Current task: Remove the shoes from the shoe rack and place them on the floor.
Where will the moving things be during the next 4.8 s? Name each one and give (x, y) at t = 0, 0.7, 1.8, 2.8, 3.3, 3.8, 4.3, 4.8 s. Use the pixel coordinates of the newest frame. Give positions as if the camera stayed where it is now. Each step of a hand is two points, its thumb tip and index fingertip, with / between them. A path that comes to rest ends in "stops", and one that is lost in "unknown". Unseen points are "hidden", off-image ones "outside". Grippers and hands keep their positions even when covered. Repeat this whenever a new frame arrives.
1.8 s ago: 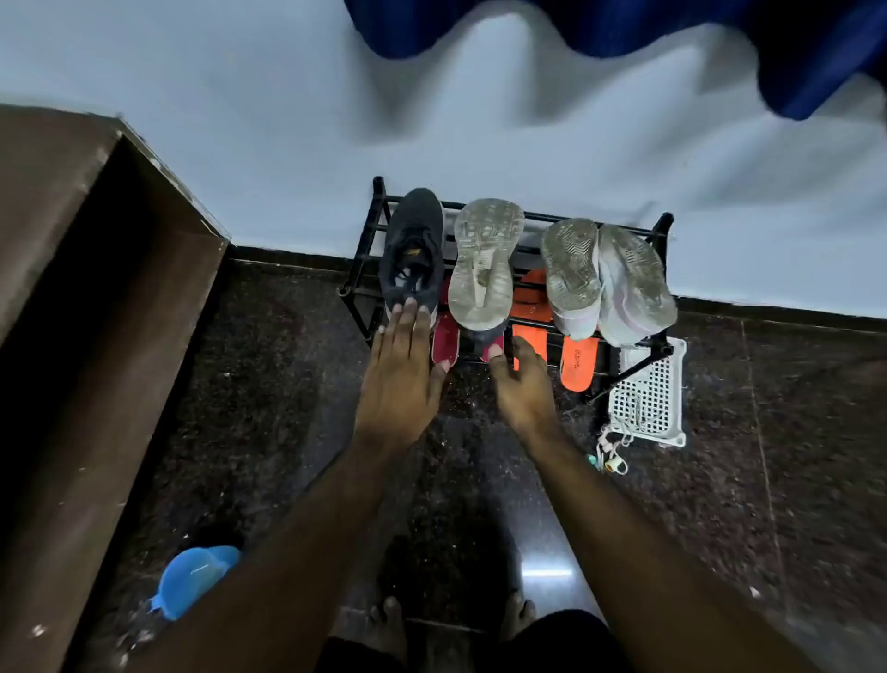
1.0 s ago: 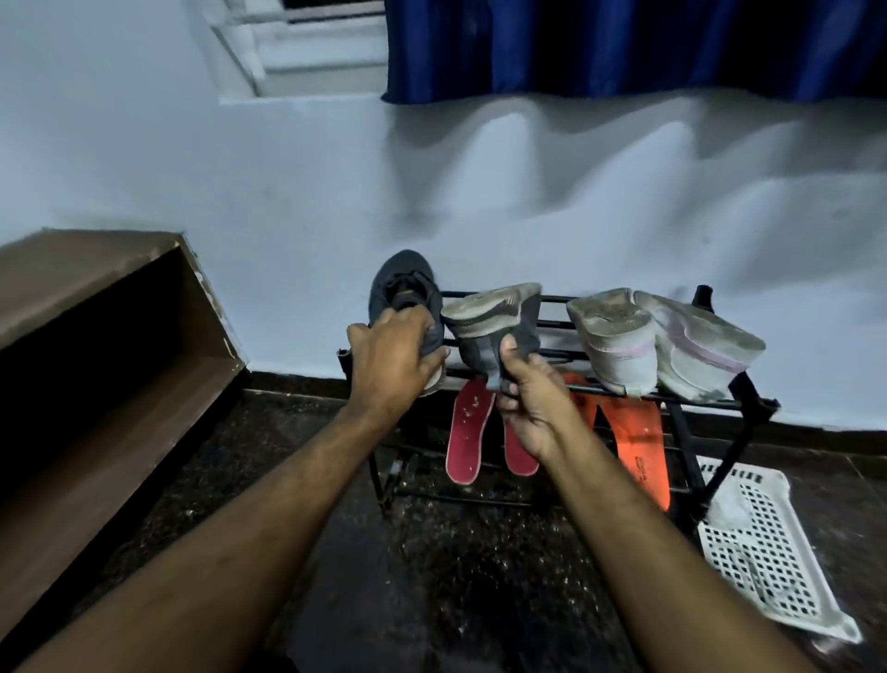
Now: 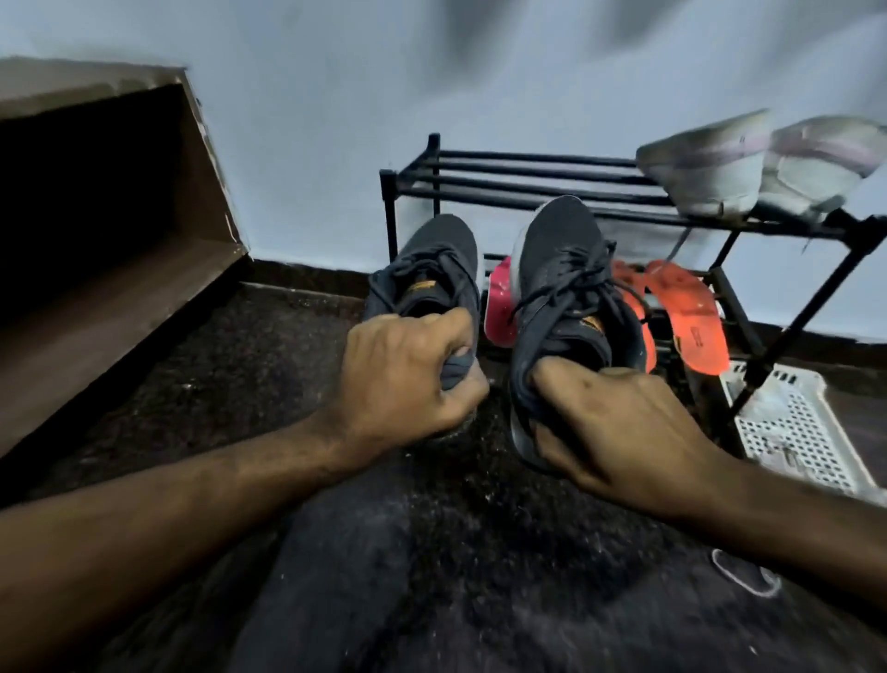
dark grey sneaker: (430, 298) (396, 487) (423, 475) stops
dark grey sneaker: (568, 312) (482, 517) (577, 403) stops
white and pink sneaker: (707, 167) (707, 167) (707, 167) (707, 167) (710, 148) (678, 135) (675, 217) (636, 340)
white and pink sneaker: (820, 164) (820, 164) (820, 164) (820, 164) (842, 160) (836, 101) (837, 238) (798, 353)
left hand: (479, 365)/(450, 359) (426, 530)/(412, 520) (636, 281)/(625, 278) (710, 178)/(739, 203) (709, 139)/(708, 143) (701, 106)/(654, 121) (670, 183)/(695, 169) (623, 298)/(638, 302)
right hand: (536, 429)/(550, 406) (466, 567)/(466, 543) (654, 320)/(659, 300) (851, 190)/(807, 201) outside/(858, 171) outside outside (882, 329)/outside

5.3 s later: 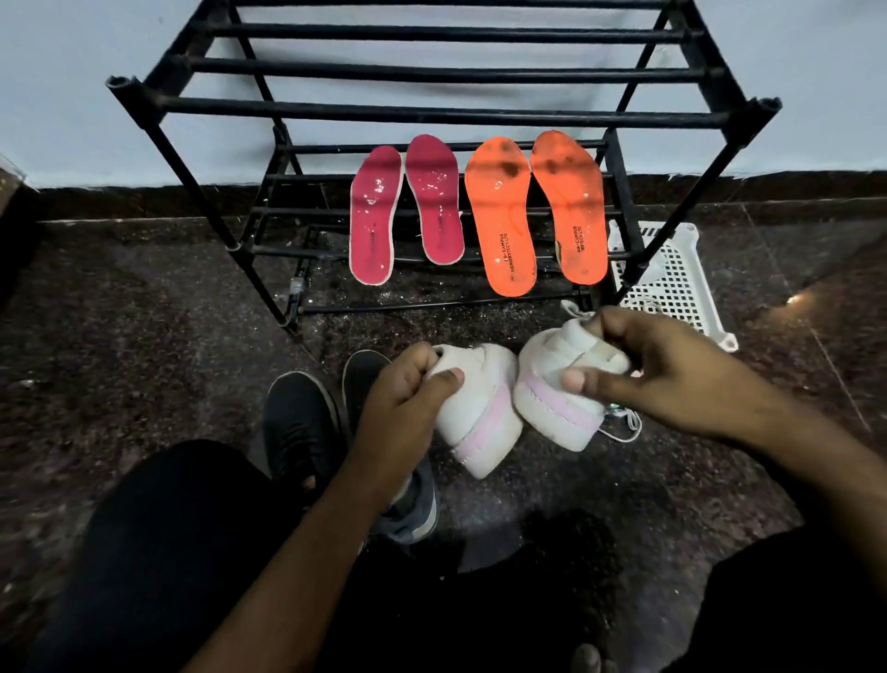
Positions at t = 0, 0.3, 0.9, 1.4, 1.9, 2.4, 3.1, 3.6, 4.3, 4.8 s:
dark grey sneaker: (388, 451) (388, 451) (388, 451) (388, 451) (393, 438) (381, 443) (361, 409) (347, 398) (361, 410) (361, 410)
white and pink sneaker: (475, 405) (494, 439) (454, 417) (502, 400) (512, 389) (512, 389) (512, 389) (512, 389) (510, 406) (482, 383)
white and pink sneaker: (568, 384) (560, 413) (515, 420) (534, 359) (451, 391) (448, 410) (422, 391) (422, 391) (436, 379) (431, 366)
left hand: (458, 373)/(434, 393) (521, 430)/(504, 431) (481, 489)/(485, 473) (530, 476)/(545, 438) (433, 467)/(429, 473) (429, 533)/(388, 472) (338, 457)/(336, 447) (351, 442)/(347, 431) (454, 445)/(448, 414) (438, 412)/(437, 395)
right hand: (564, 377)/(576, 365) (549, 427)/(548, 381) (536, 462)/(529, 444) (561, 378)/(547, 365) (482, 433)/(468, 423) (442, 467)/(433, 440) (406, 462)/(376, 435) (407, 451)/(373, 425) (533, 433)/(510, 378) (503, 392)/(485, 362)

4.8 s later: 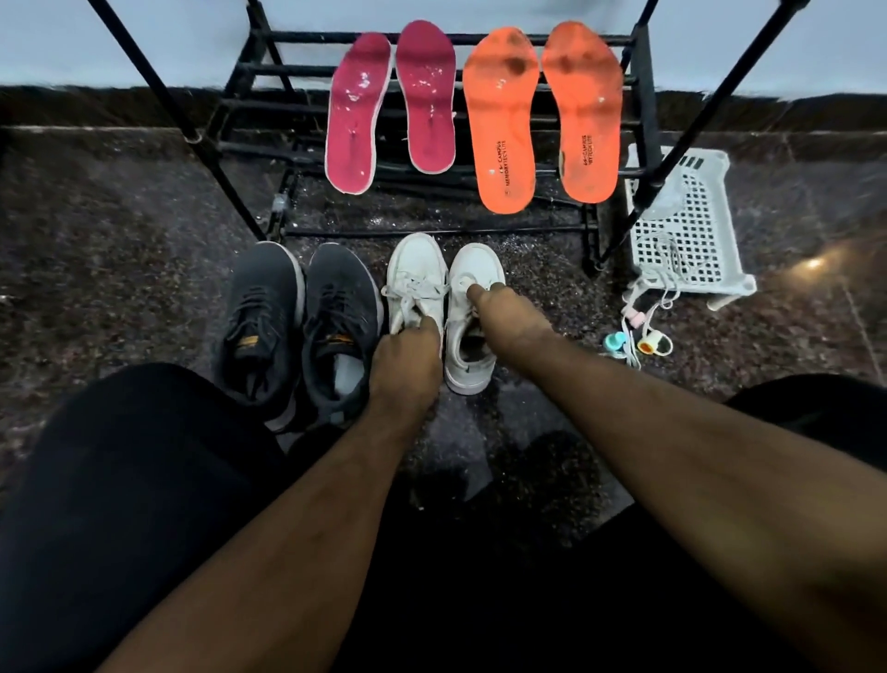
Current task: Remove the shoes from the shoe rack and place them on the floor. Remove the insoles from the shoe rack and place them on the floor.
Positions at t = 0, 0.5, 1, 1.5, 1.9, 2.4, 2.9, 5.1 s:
white and pink sneaker: (416, 291) (409, 316) stops
pink insole: (356, 114) (356, 114) (362, 114) (364, 114) (379, 166) (470, 327) (447, 462) (415, 445)
pink insole: (427, 97) (427, 97) (419, 87) (430, 80) (420, 102) (529, 316) (517, 463) (467, 439)
orange insole: (585, 111) (585, 111) (585, 111) (585, 111) (585, 111) (585, 111) (585, 111) (582, 87)
left hand: (422, 342)/(422, 325) (409, 185)/(407, 179) (361, 93)/(329, 88) (359, 137)/(355, 120) (366, 207)/(373, 189) (452, 381)/(458, 348) (440, 522)/(442, 496) (558, 138)/(482, 114)
right hand: (493, 323)/(475, 292) (461, 189)/(451, 188) (387, 122)/(429, 52) (418, 117)/(460, 52) (411, 168)/(447, 97) (503, 381)/(558, 295) (489, 532)/(535, 476) (558, 141)/(639, 67)

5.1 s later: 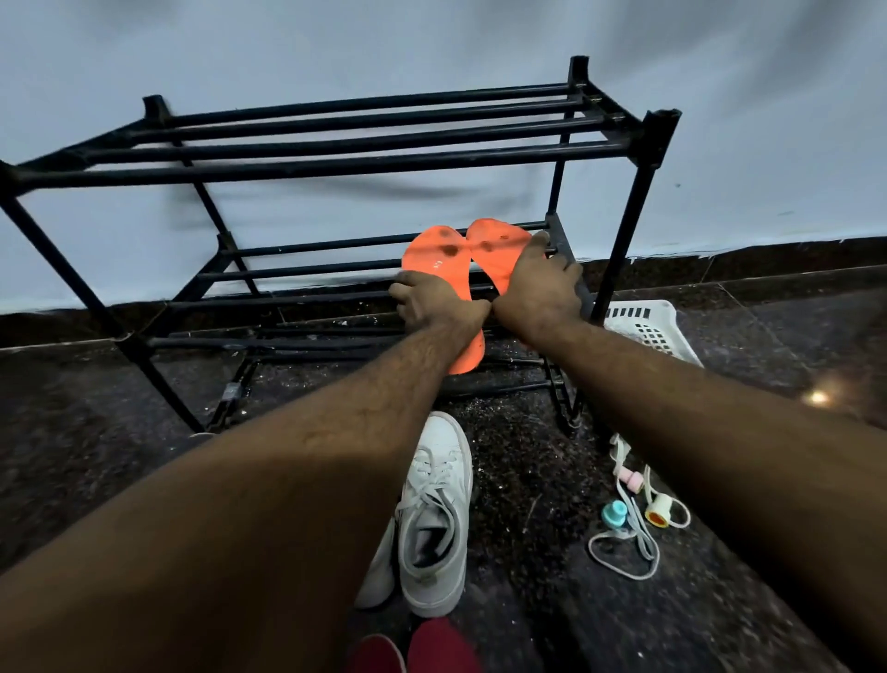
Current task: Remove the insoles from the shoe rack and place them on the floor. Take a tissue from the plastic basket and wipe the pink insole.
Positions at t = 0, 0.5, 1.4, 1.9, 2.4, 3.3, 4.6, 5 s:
orange insole: (443, 284) (456, 354) outside (525, 633) (511, 625) stops
orange insole: (502, 257) (513, 329) outside outside outside stops
left hand: (487, 299)/(414, 287) (497, 358)/(412, 334) outside outside/(484, 668) (584, 581)/(556, 542) (438, 462)/(417, 415) outside/(659, 595) (684, 499)/(665, 450)
right hand: (490, 302)/(548, 236) (498, 365)/(549, 289) outside/(655, 642) unknown

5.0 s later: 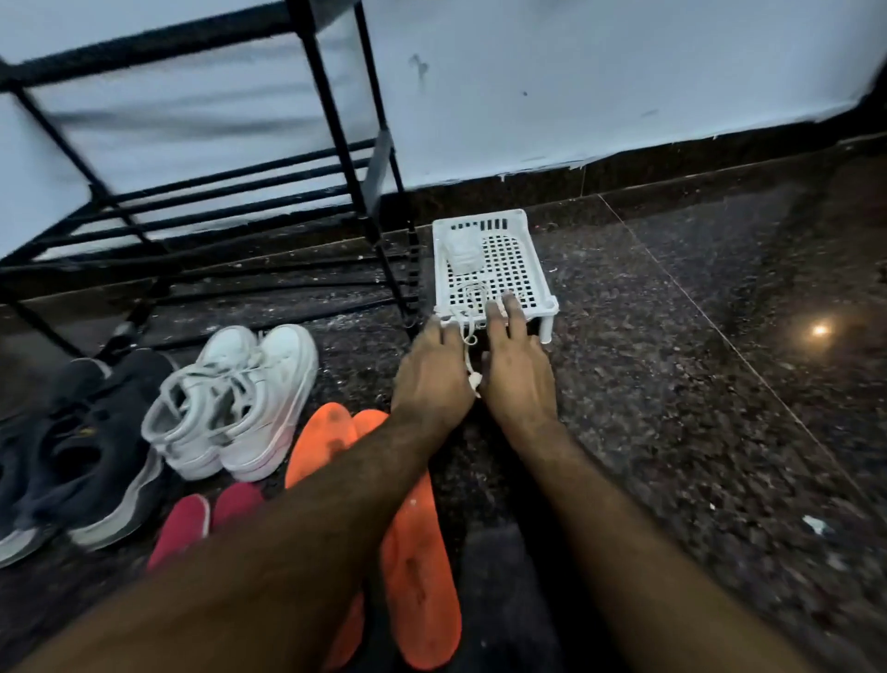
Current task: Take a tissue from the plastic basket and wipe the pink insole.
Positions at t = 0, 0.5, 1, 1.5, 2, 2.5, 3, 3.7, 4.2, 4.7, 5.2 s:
white plastic basket: (488, 268) (505, 279) (538, 350) (549, 419) (555, 431) stops
white shoelace: (471, 333) (471, 333) (514, 465) (495, 530) stops
bundle of white tissues: (464, 250) (464, 250) (464, 250) (464, 250) (464, 250) (521, 366) (538, 405) (557, 408) (546, 398) (548, 415) (539, 420)
left hand: (460, 362)/(453, 324) (457, 345)/(475, 325) (487, 454)/(496, 434) (493, 573)/(499, 546) (451, 467)/(453, 459) (536, 427)/(496, 340) (567, 477)/(518, 384) (541, 415)/(519, 404) (491, 379)/(492, 371) (523, 382)/(521, 379) (459, 380)/(447, 364)
right hand: (487, 355)/(493, 303) (525, 337)/(531, 321) (562, 438)/(577, 426) (609, 538)/(606, 516) (545, 464)/(545, 438) (534, 415)/(533, 398) (562, 394)/(565, 359) (607, 377)/(594, 356) (621, 401)/(586, 379) (540, 381)/(548, 358) (527, 424)/(537, 398)

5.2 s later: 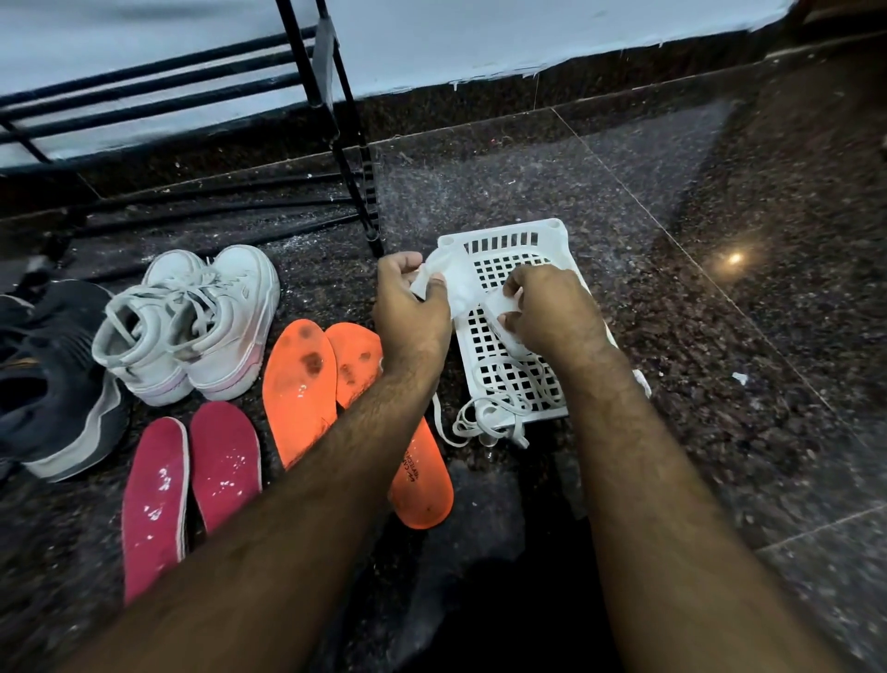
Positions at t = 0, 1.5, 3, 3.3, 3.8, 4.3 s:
pink insole: (155, 504) (155, 504) (155, 504) (155, 504) (163, 538) (158, 550)
white tissue: hidden (552, 254) (128, 534) (143, 524) (196, 466) (212, 429)
left hand: (435, 274)/(422, 260) (504, 275)/(500, 265) (127, 517)/(94, 517) (113, 517)/(99, 510) (147, 518)/(111, 520) (149, 552)/(146, 542)
right hand: (501, 315)/(509, 291) (551, 253)/(563, 220) (126, 539)/(112, 503) (170, 526)/(126, 520) (236, 501)/(197, 456) (231, 476)/(217, 414)

